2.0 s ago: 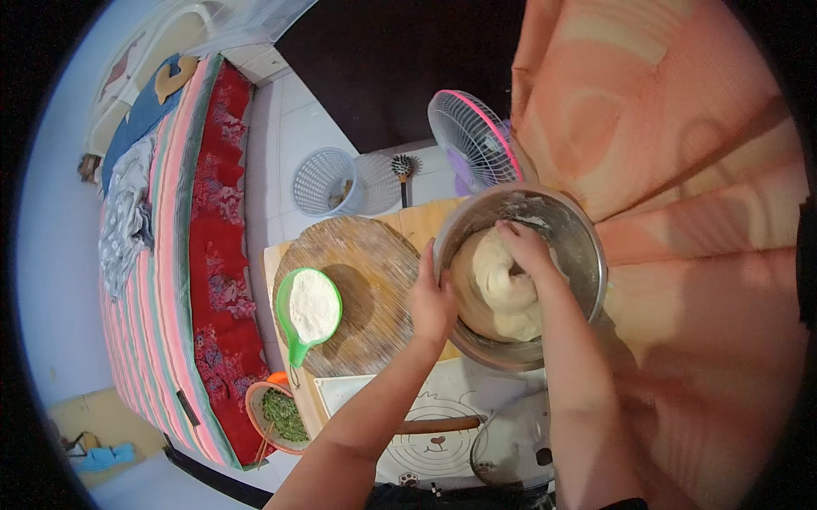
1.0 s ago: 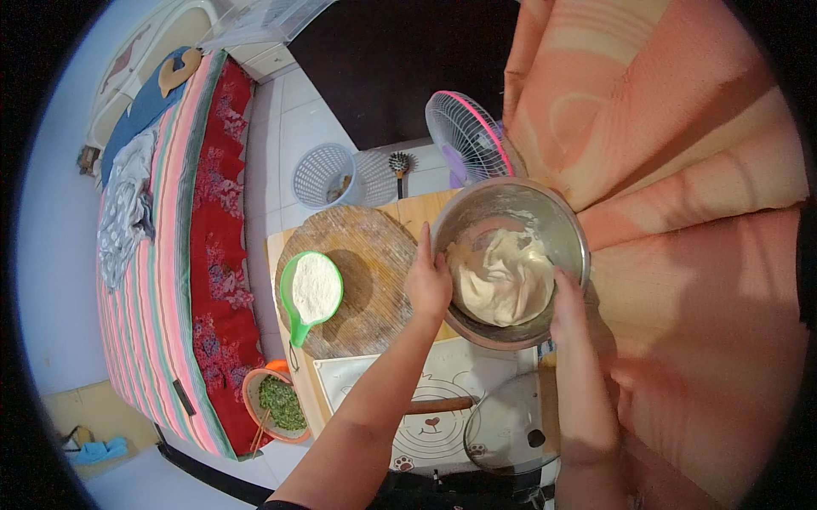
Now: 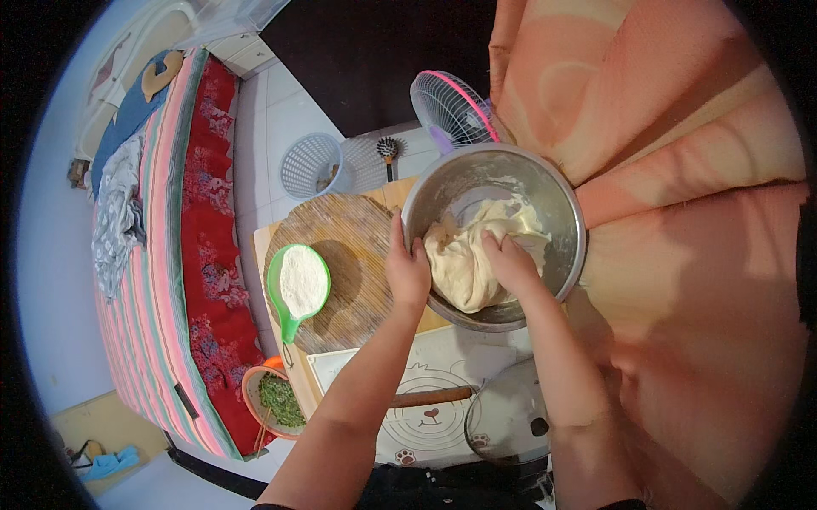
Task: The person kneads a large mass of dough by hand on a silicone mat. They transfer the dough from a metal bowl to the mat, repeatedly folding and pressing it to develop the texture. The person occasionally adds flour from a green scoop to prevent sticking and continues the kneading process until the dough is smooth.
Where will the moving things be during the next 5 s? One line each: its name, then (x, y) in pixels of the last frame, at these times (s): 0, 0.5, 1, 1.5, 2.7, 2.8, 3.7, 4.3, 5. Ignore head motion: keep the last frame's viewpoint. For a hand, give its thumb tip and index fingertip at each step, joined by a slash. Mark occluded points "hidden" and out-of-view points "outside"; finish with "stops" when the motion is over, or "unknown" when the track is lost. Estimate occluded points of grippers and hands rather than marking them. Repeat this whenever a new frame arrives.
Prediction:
metal bowl: (494, 237) (504, 251) (508, 255) (501, 252) (492, 255) (494, 256) (494, 254) (487, 265) (491, 251)
mass of dough: (479, 259) (493, 269) (489, 259) (474, 257) (473, 263) (474, 264) (489, 271) (489, 280) (495, 264)
left hand: (417, 237)/(397, 208) (432, 236)/(412, 206) (504, 325)/(528, 308) (518, 298)/(522, 286) (464, 226)/(443, 225) (471, 224)/(450, 230) (448, 251)/(440, 241) (469, 283)/(463, 280) (457, 283)/(454, 269)
right hand: (486, 232)/(494, 239) (542, 372)/(548, 347) (499, 352)/(512, 328) (548, 287)/(563, 280) (543, 287)/(558, 272) (545, 290)/(558, 277) (549, 288)/(559, 271) (544, 290)/(552, 272) (547, 279)/(554, 265)

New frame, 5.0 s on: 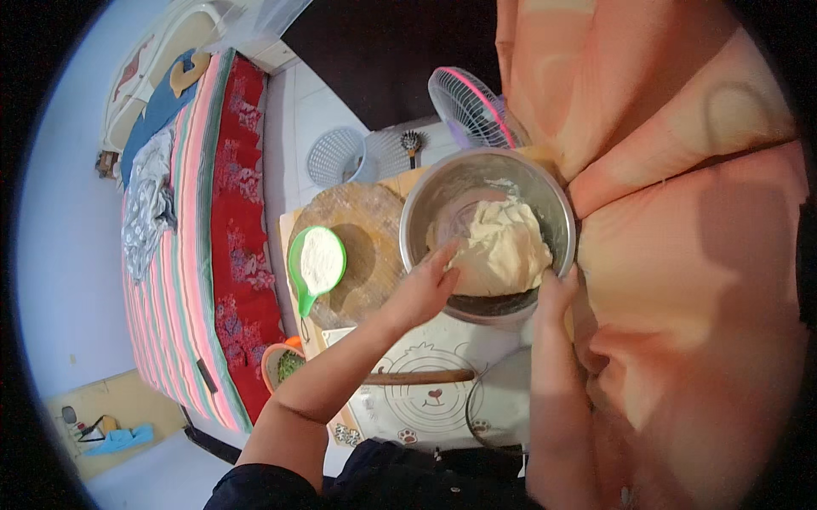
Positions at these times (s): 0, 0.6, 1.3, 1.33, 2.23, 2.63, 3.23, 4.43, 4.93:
wooden rolling pin: (415, 377) (402, 378) (333, 271) stops
glass pot lid: (518, 402) (518, 402) (518, 402) (518, 402) (518, 402) (518, 402) (518, 402) (541, 412) (489, 437)
left hand: (455, 265)/(455, 253) (396, 389)/(395, 370) (343, 385)/(328, 369) (345, 388)/(330, 374) (317, 311)/(305, 306) (317, 303)/(312, 294) (307, 294)/(301, 280) (460, 380)/(474, 366) (438, 412)/(444, 395)
right hand: (547, 266)/(555, 253) (568, 311)/(579, 295) (492, 429)/(501, 407) (495, 428)/(507, 406) (481, 400)/(488, 377) (408, 303)/(433, 282) (402, 319)/(416, 295) (547, 430)/(546, 422) (504, 447)/(501, 438)

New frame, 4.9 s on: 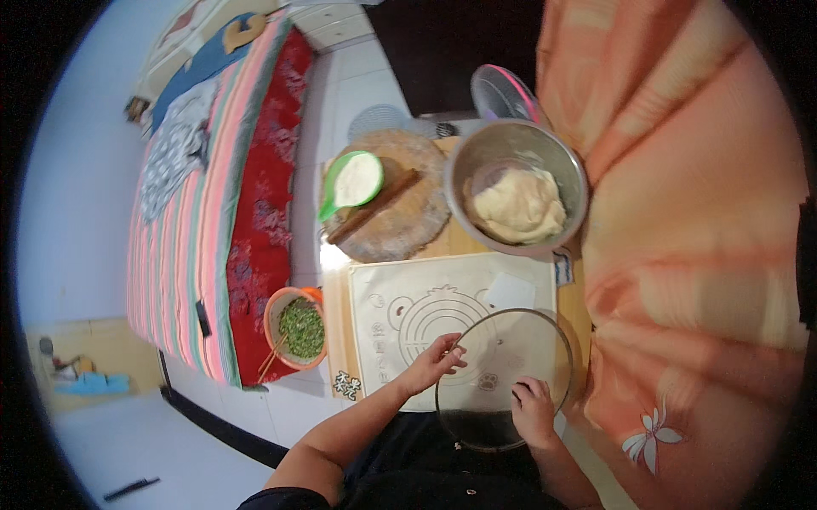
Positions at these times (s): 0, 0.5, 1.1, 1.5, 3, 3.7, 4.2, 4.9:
glass pot lid: (504, 380) (359, 362) (289, 336) (301, 325) stops
left hand: (457, 348)/(461, 338) (318, 362)/(319, 349) (283, 412)/(278, 407) (287, 409)/(286, 402) (361, 350)/(362, 341) (383, 332)/(386, 323) (399, 319)/(383, 298) (408, 309)/(388, 284)
right hand: (514, 399)/(513, 388) (375, 381)/(365, 373) (296, 349)/(295, 348) (308, 333)/(308, 334) (463, 358)/(464, 351) (560, 262)/(574, 252) (549, 279)/(572, 274) (575, 268)/(581, 252)

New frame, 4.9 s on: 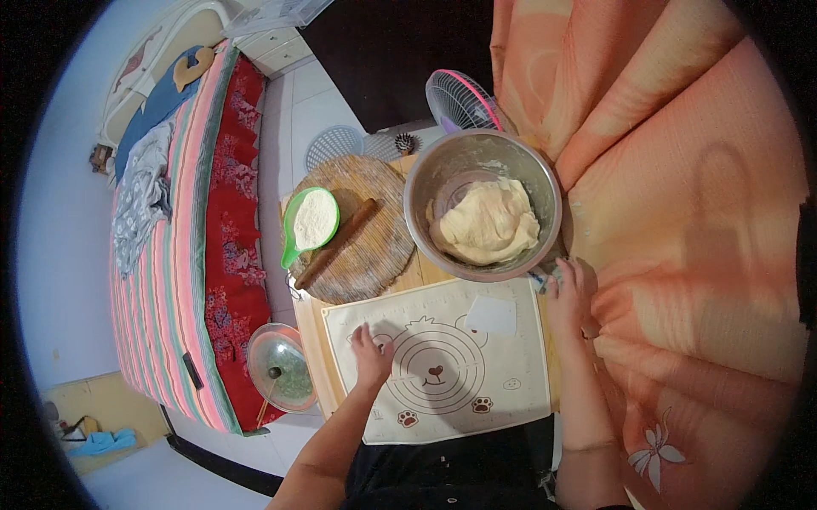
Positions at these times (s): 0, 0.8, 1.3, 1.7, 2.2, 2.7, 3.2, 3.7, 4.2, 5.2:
mass of dough: (488, 222) (480, 227) (486, 227) (465, 229) (488, 238) (489, 245) (478, 244) (495, 236) (491, 236) (486, 204)
left hand: (389, 343)/(365, 321) (420, 221)/(395, 213) (420, 218)/(406, 212) (416, 220)/(401, 213) (432, 221)/(416, 209) (434, 218)/(416, 204) (431, 218)/(413, 202) (435, 215)/(416, 201) (437, 212)/(419, 198) (324, 230)/(314, 214)
right hand: (555, 279)/(560, 261) (519, 193)/(527, 205) (499, 185)/(498, 198) (451, 237)/(469, 234) (496, 198)/(485, 185) (493, 213)/(489, 221) (492, 216)/(493, 215) (531, 220)/(531, 213) (505, 237)/(501, 243) (520, 220)/(518, 216)

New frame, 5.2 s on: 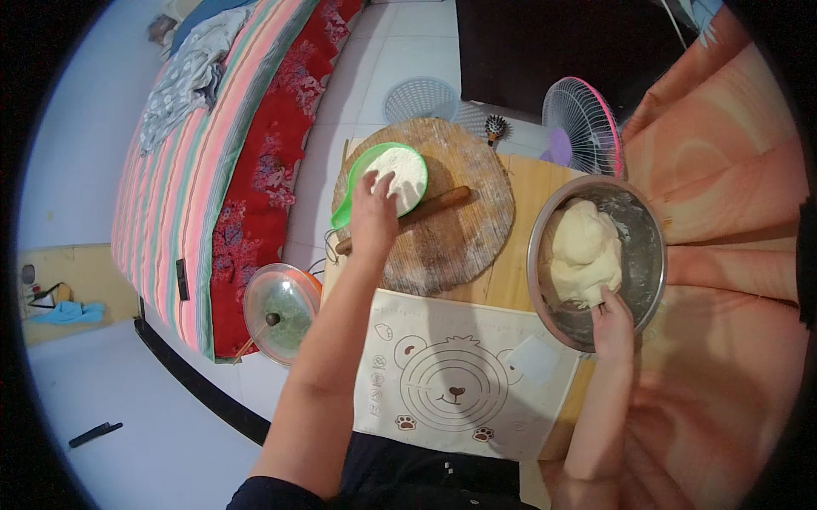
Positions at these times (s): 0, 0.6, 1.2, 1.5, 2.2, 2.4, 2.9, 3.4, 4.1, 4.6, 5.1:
silicone mat with bear print: (458, 379) (458, 379) (458, 379) (458, 379) (458, 379) (458, 379) (458, 377) (454, 378) (443, 370) (462, 381) (459, 379)
white plastic dough scraper: (534, 358) (534, 358) (534, 358) (534, 358) (534, 358) (534, 358) (534, 358) (534, 358) (534, 358) (534, 358) (507, 354)
left hand: (398, 199)/(395, 175) (410, 284)/(419, 277) (429, 384)/(443, 372) (473, 397)/(485, 369) (432, 389)/(444, 363) (430, 393)/(441, 365) (441, 396)/(453, 371) (489, 413)/(487, 395) (474, 398)/(473, 390) (513, 439)/(529, 425) (487, 369)/(506, 353)
right hand: (607, 287)/(603, 278) (567, 373)/(578, 352) (452, 407)/(464, 382) (499, 405)/(525, 385) (506, 421)/(527, 401) (500, 420)/(518, 400) (528, 418)/(548, 408) (482, 424)/(486, 418) (516, 401)/(518, 400) (562, 433)/(566, 432) (539, 392)/(542, 391)

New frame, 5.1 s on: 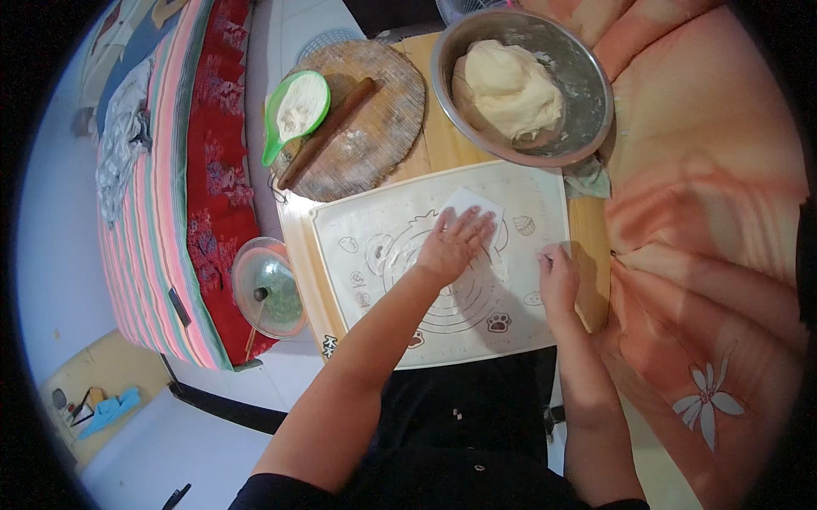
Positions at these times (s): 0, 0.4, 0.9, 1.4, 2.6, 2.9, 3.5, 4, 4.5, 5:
metal bowl: (522, 87) (522, 87) (522, 87) (522, 87) (522, 87) (522, 87) (521, 89) (525, 105) (452, 133) (337, 308)
mass of dough: (511, 91) (511, 91) (511, 91) (511, 91) (511, 91) (513, 99) (504, 107) (488, 129) (445, 233) (359, 266)
white plastic dough scraper: (476, 214) (469, 211) (471, 209) (372, 169) (347, 173) (347, 173) (347, 173) (347, 173) (347, 173) hidden
left hand: (472, 249)/(485, 225) (446, 234)/(454, 200) (466, 228)/(467, 191) (373, 181)/(362, 170) (429, 239)/(418, 202) (445, 127)/(414, 104) (456, 113)/(447, 97) (434, 137)/(430, 99) (372, 244)/(404, 179) (252, 260)/(244, 202)
right hand: (540, 258)/(543, 255) (543, 260)/(546, 252) (565, 282)/(568, 275) (443, 304)/(433, 280) (518, 191)/(523, 161) (541, 70)/(550, 71) (504, 74)/(501, 80) (516, 164)/(517, 148) (465, 104)/(424, 108) (361, 245)/(339, 221)

